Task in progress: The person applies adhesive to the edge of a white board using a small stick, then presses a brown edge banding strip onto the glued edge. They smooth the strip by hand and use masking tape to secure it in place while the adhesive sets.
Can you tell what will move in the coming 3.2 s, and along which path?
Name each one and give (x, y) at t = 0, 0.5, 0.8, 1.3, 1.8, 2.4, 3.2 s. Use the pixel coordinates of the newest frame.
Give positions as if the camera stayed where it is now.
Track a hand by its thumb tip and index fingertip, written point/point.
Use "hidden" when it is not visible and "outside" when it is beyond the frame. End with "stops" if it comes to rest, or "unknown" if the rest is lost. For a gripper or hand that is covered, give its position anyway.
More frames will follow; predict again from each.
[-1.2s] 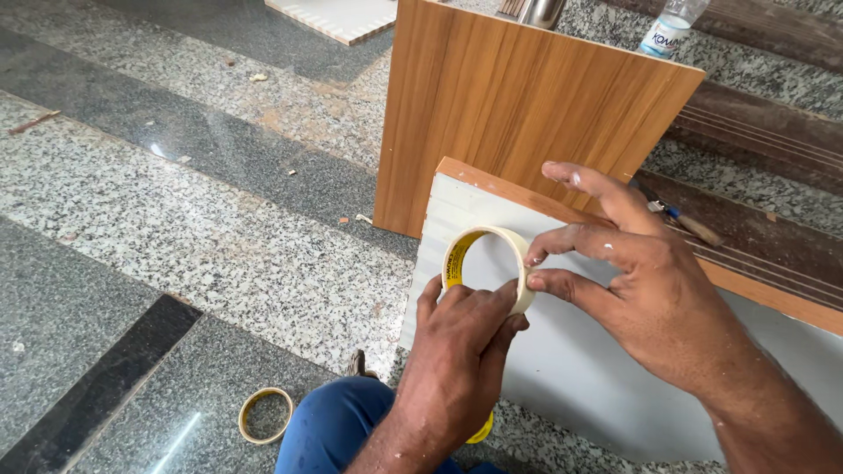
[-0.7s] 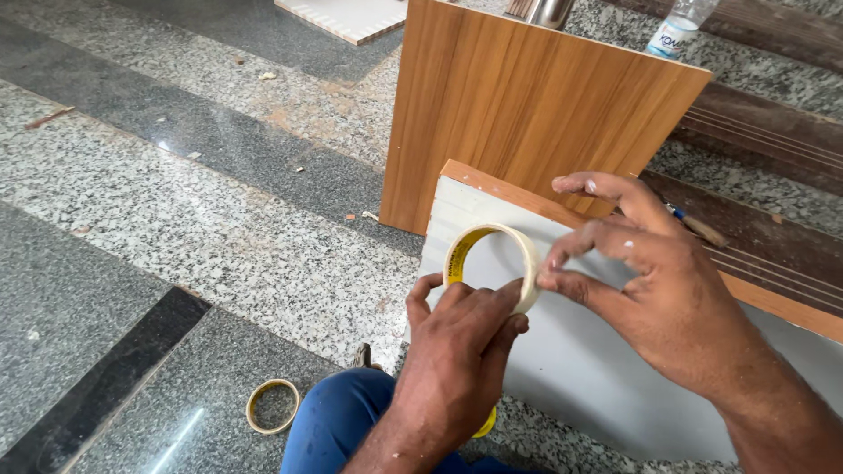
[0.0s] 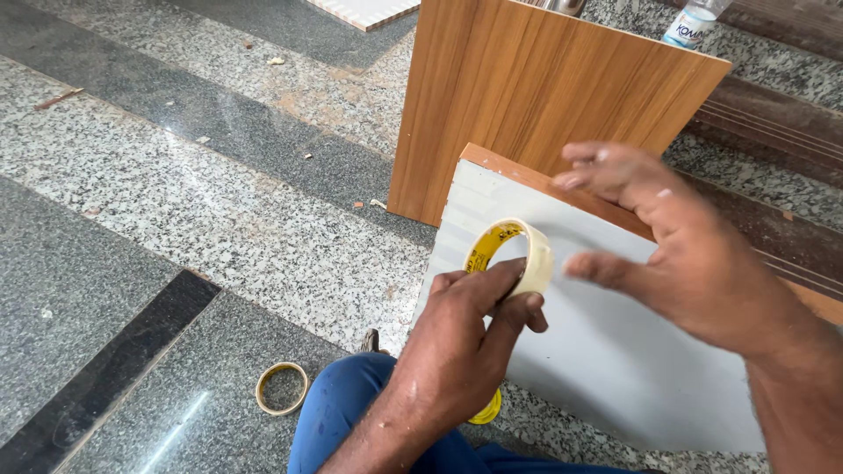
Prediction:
masking tape roll with yellow core: (510, 261) (518, 246) (488, 235) (448, 210) (455, 211) (467, 200) (492, 349)
left hand: (538, 299)/(538, 302) (540, 275)/(539, 295) (507, 248)/(502, 271) (443, 206)/(457, 237) (451, 209)/(465, 249) (470, 199)/(468, 258) (508, 306)/(523, 334)
right hand: (574, 256)/(567, 225) (563, 254)/(557, 225) (535, 150)/(534, 168) (479, 138)/(482, 140) (488, 139)/(496, 146) (479, 153)/(479, 183) (467, 199)/(512, 170)

